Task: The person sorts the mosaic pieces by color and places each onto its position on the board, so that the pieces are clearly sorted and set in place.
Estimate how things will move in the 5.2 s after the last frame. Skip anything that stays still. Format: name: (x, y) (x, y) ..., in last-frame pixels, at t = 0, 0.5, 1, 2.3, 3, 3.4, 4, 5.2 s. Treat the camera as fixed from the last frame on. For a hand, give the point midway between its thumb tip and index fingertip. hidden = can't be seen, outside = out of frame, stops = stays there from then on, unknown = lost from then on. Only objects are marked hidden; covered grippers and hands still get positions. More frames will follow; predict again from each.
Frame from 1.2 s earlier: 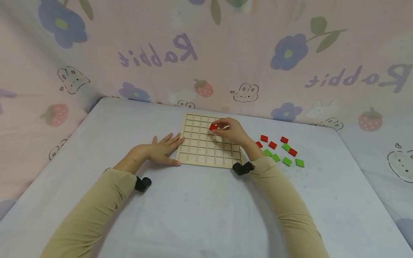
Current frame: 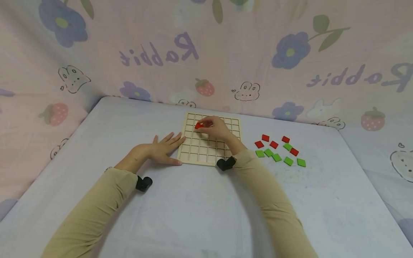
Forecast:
red square mosaic tile: (199, 125) (194, 125) (191, 127) stops
right hand: (199, 126) (195, 126) (191, 127) (192, 125) (200, 125) (205, 125) (212, 127) (226, 132)

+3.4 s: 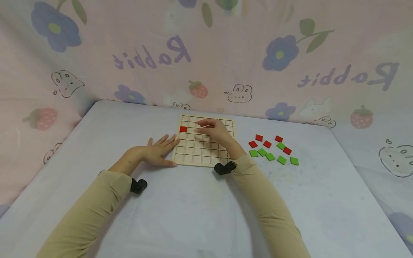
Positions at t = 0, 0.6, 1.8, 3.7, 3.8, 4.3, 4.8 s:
right hand: (198, 126) (206, 128) (220, 132) (238, 137) (239, 137) (244, 138) (248, 139)

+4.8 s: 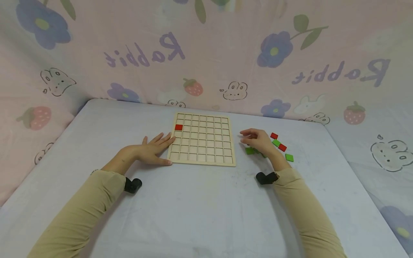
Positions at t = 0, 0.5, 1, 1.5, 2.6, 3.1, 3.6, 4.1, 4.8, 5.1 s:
red square mosaic tile: (249, 140) (249, 140) (248, 141) (247, 141) (240, 137) (234, 135) (229, 132) (223, 131) (215, 129) (211, 129)
right hand: (243, 137) (247, 139) (249, 141) (248, 142) (241, 137) (236, 135) (230, 132) (224, 130) (216, 130) (211, 129)

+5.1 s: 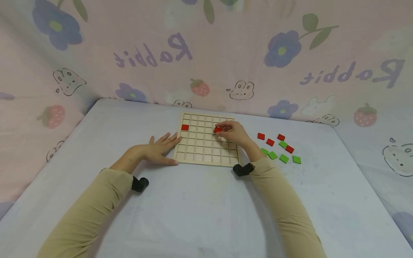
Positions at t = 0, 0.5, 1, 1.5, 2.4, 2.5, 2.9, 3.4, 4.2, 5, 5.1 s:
red square mosaic tile: (217, 130) (210, 129) (204, 129) (200, 128) (194, 128) stops
right hand: (218, 130) (211, 129) (204, 129) (200, 128) (194, 128) (194, 128) (195, 128) (195, 127) (201, 127) (210, 128) (211, 128)

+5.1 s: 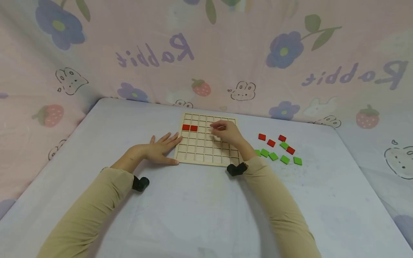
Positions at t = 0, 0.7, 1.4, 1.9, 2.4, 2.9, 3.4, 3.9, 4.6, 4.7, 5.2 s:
right hand: (213, 129) (221, 130) (229, 132) (234, 132) (240, 131) (247, 132) (253, 132) (257, 134) (261, 136) stops

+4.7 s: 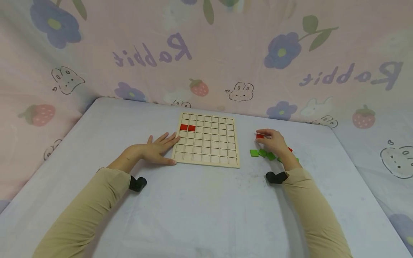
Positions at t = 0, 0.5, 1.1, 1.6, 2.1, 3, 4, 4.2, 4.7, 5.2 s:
red square mosaic tile: (259, 135) (257, 137) (255, 137) (253, 134) (251, 132) (240, 130) (224, 127) (222, 126) (216, 126) (210, 128)
right hand: (259, 136) (259, 137) (257, 138) (255, 134) (253, 133) (241, 130) (225, 127) (223, 127) (216, 126) (210, 128)

